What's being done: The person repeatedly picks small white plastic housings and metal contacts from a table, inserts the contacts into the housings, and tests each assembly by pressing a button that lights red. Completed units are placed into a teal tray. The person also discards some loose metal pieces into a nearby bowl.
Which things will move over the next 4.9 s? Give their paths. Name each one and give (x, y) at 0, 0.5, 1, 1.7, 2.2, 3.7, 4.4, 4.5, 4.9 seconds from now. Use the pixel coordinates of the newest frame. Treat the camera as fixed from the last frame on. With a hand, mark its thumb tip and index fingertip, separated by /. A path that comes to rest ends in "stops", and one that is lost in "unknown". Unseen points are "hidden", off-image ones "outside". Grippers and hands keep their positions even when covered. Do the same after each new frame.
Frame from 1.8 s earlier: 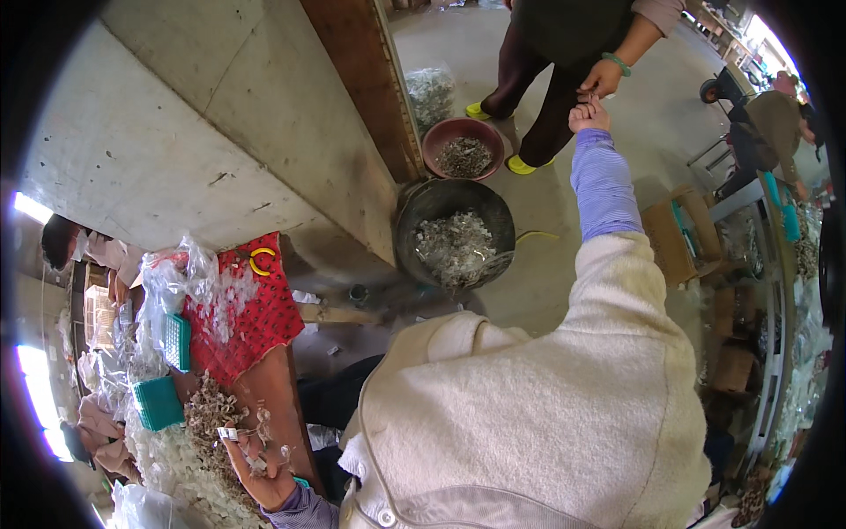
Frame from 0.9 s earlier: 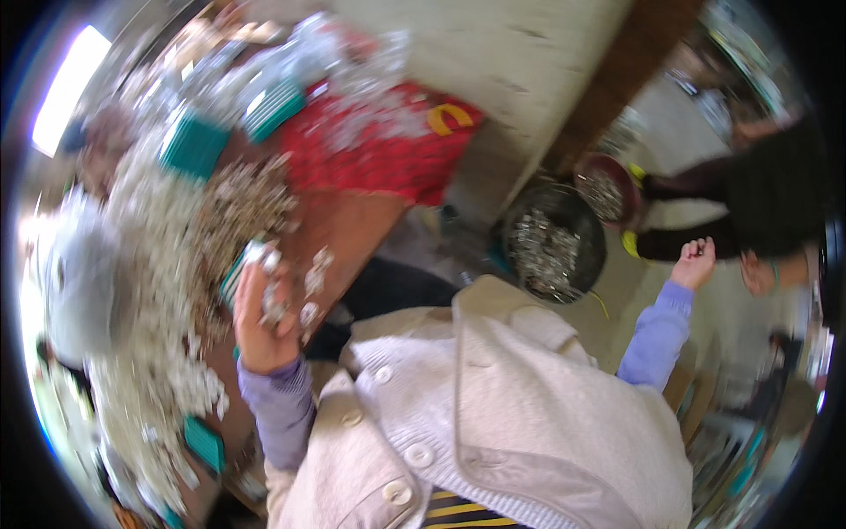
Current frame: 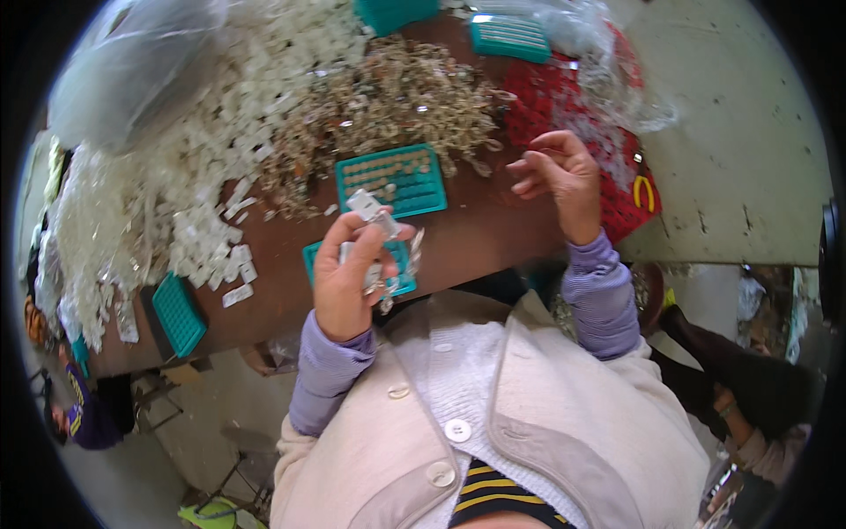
white plastic battery housing with LED wire: (371, 212) (352, 207) (350, 216) (398, 212) (401, 219) (417, 224) (465, 229) (464, 220) (483, 211)
bunch of assembled white housings with wires: (370, 275) (353, 271) (346, 276) (371, 264) (368, 266) (381, 260) (411, 253) (418, 244) (449, 237)
left hand: (371, 228)/(383, 216) (338, 221)/(358, 203) (335, 228)/(357, 216) (396, 237)/(397, 221) (398, 245)/(396, 226) (421, 252)/(413, 231) (455, 241)/(455, 226) (466, 232)/(462, 222) (478, 212)/(476, 207)
right hand: (534, 152)/(524, 142) (499, 183)/(482, 178) (407, 199)/(393, 191) (414, 236)/(415, 227) (415, 237)/(418, 231) (428, 238)/(427, 222) (476, 233)/(490, 223) (483, 243)/(502, 234) (535, 213)/(544, 198)

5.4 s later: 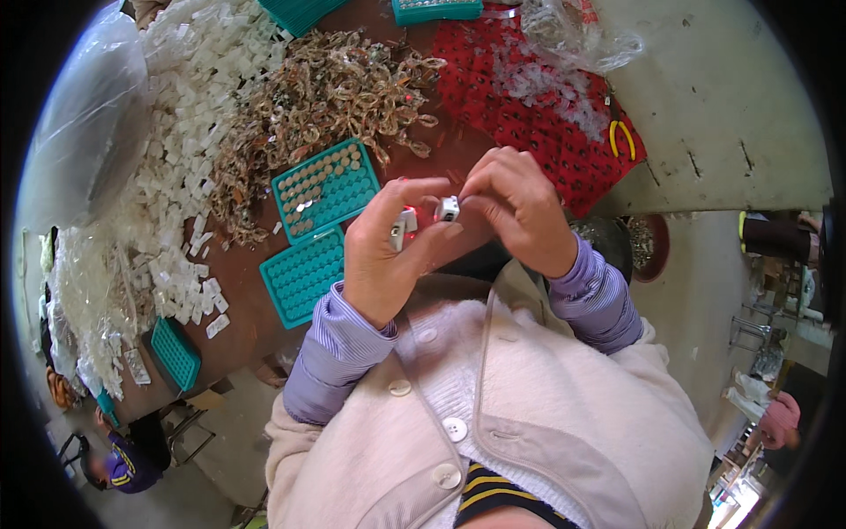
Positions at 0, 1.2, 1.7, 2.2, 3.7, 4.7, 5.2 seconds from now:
white plastic battery housing with LED wire: (448, 208) (333, 230) hidden hidden hidden hidden hidden
bunch of assembled white housings with wires: (400, 229) (355, 258) (357, 275) (344, 286) (304, 266) (274, 248) (258, 261)
coiled LED wire with metal contact: hidden hidden (427, 144) (432, 167) (368, 241) (349, 235) (351, 266)
white plastic battery housing: hidden hidden hidden hidden hidden (299, 192) (283, 218)
left hand: (451, 228)/(440, 191) (289, 201)/(341, 217) (374, 211)/(371, 224) (345, 225)/(354, 242) (339, 247)/(326, 225) (306, 223)/(299, 203) (300, 238)/(278, 221)
right hand: (476, 193)/(483, 190) (432, 108)/(438, 101) (481, 159)/(486, 163) (487, 153)/(480, 140) (353, 229)/(351, 225) (331, 204)/(327, 197) (314, 227)/(315, 226)

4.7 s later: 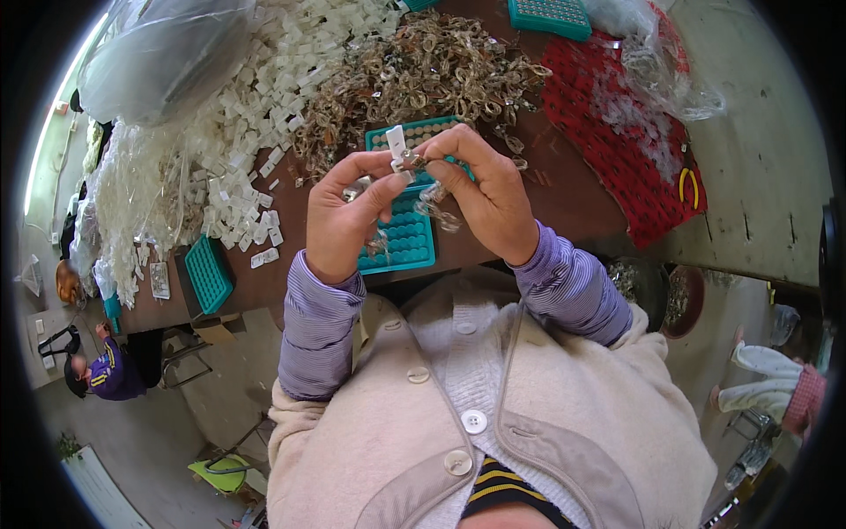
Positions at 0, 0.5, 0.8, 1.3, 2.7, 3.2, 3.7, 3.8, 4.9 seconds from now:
bunch of assembled white housings with wires: (358, 193) (337, 201) (347, 206) (363, 204) (355, 232) (358, 251) (354, 227) (370, 222) (413, 225)
coiled LED wire with metal contact: (434, 202) (425, 232) (427, 237) (432, 207) (410, 216) (396, 221) (405, 229) (419, 230) (443, 229)
white plastic battery housing: (398, 148) (376, 167) (384, 175) (390, 175) (387, 185) (354, 186) (381, 183) (402, 182) (438, 171)
left hand: (398, 178)/(394, 159) (387, 191)/(370, 168) (399, 199)/(373, 179) (405, 185)/(397, 171) (388, 214)/(384, 188) (358, 205)/(365, 192) (390, 211)/(384, 190) (410, 214)/(406, 192) (426, 176)/(436, 171)
right hand: (430, 166)/(429, 159) (405, 184)/(407, 183) (413, 190)/(416, 190) (432, 183)/(436, 176) (400, 201)/(397, 195) (398, 183)/(384, 168) (399, 195)/(397, 182) (411, 196)/(411, 185) (449, 190)/(462, 183)

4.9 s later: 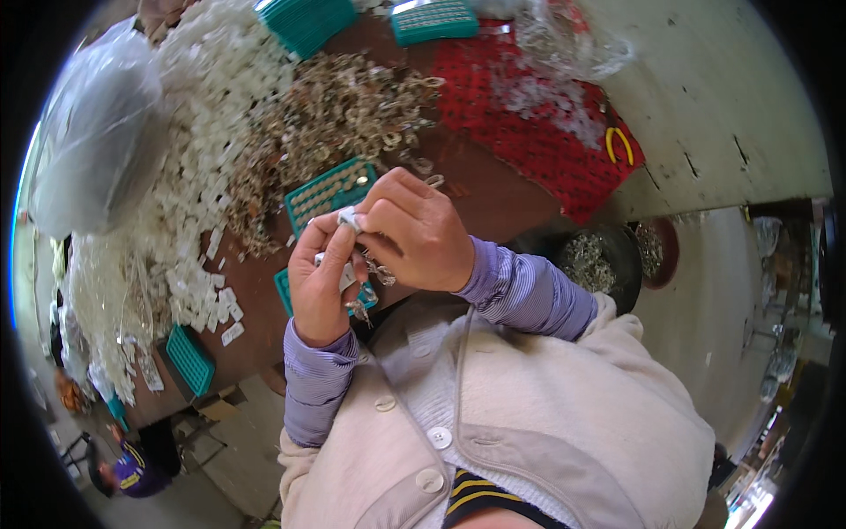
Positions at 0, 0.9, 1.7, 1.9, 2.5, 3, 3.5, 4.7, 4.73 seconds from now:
bunch of assembled white housings with wires: (344, 274) (359, 233) (321, 259) (328, 258) (290, 310) (293, 302) (315, 276) (331, 301) (331, 301)
coiled LED wire with metal contact: (375, 268) (415, 226) (365, 259) (365, 279) (307, 266) hidden hidden hidden hidden
white plastic battery housing: (350, 218) (400, 199) (361, 227) (369, 232) (280, 248) (267, 260) (319, 249) (311, 259) (311, 258)
coiled LED wire with metal contact: hidden hidden hidden hidden (391, 277) (379, 240) (359, 222) (350, 253) (349, 255)
left hand: (342, 226)/(353, 216) (392, 214)/(393, 187) (354, 237)/(368, 219) (362, 240)/(371, 224) (261, 256)/(280, 236) (261, 258)/(296, 265) (342, 241)/(328, 233) (332, 255)/(336, 234) (332, 255)/(336, 235)
right hand: (364, 234)/(370, 226) (429, 179)/(427, 177) (380, 231)/(387, 225) (381, 237)/(383, 225) (392, 238)/(382, 217) (391, 228)/(395, 218) (359, 234)/(358, 204) (356, 230)/(370, 227) (356, 230)/(369, 228)

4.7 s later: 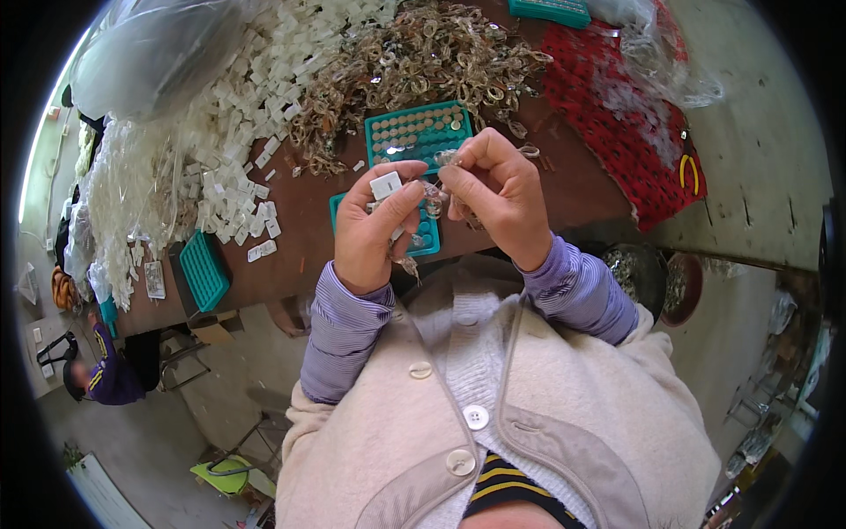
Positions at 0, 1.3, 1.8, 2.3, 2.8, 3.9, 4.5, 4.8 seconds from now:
bunch of assembled white housings with wires: (395, 235) (368, 233) (398, 243) (356, 231) (160, 202) hidden hidden hidden
white plastic battery housing: (386, 185) (349, 190) (375, 197) (365, 212) hidden hidden hidden hidden
coiled LED wire with metal contact: (434, 190) (403, 182) (435, 192) (400, 200) (436, 210) (424, 243) (428, 244) (458, 260)
coiled LED wire with metal contact: (529, 151) (510, 155) (569, 149) stops
white plastic battery housing: hidden hidden hidden hidden hidden (394, 171) (394, 198) (427, 205)
left hand: (412, 187)/(419, 169) (383, 180)/(381, 175) (412, 188)/(410, 182) (407, 207)/(395, 194) (178, 169)/(175, 168) (396, 184)/(386, 152) (407, 226)/(386, 202) (433, 235)/(412, 211)
right hand: (446, 169)/(460, 170) (528, 137)/(532, 111) (457, 199)/(467, 178) (422, 207)/(419, 196) (445, 190)/(441, 189) (429, 198)/(426, 202) (425, 215)/(430, 221) (453, 229)/(453, 231)

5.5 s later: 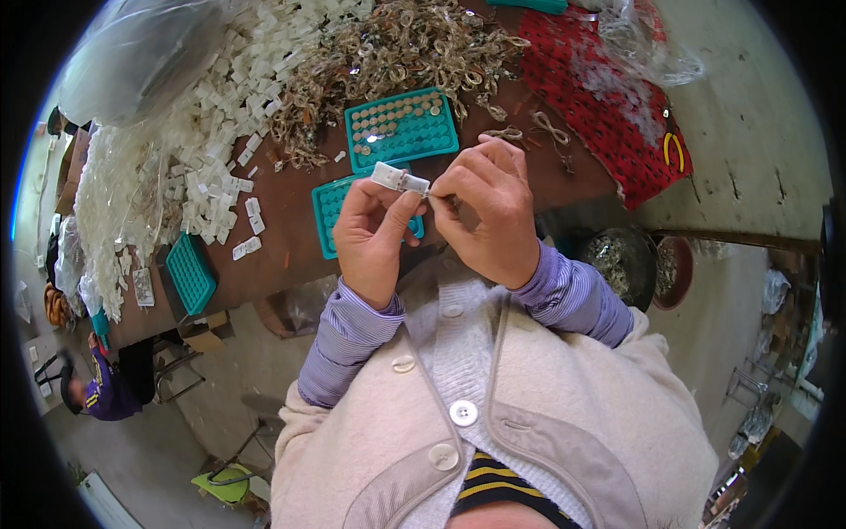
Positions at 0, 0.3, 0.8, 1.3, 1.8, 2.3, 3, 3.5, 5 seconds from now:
coiled LED wire with metal contact: (449, 202) (465, 200) (446, 205) (434, 222) (365, 160) (374, 178) (370, 182) (367, 185) hidden
white plastic battery housing: (400, 180) (411, 185) (405, 185) (415, 180) (331, 149) (351, 150) (406, 153) (343, 156) (448, 168)
left hand: (413, 196)/(401, 183) (427, 197)/(413, 179) (421, 198)/(409, 183) (415, 203)/(418, 194) (320, 169)/(336, 153) (336, 171)/(349, 154) (407, 184)/(402, 155) (345, 172)/(349, 160) (454, 198)/(450, 173)
right hand: (441, 200)/(448, 197) (450, 199)/(459, 195) (448, 201)/(455, 198) (438, 209)/(445, 203) (407, 128)/(396, 122) (397, 139)/(393, 137) (413, 164)/(406, 154) (386, 139)/(380, 134) (465, 184)/(456, 158)

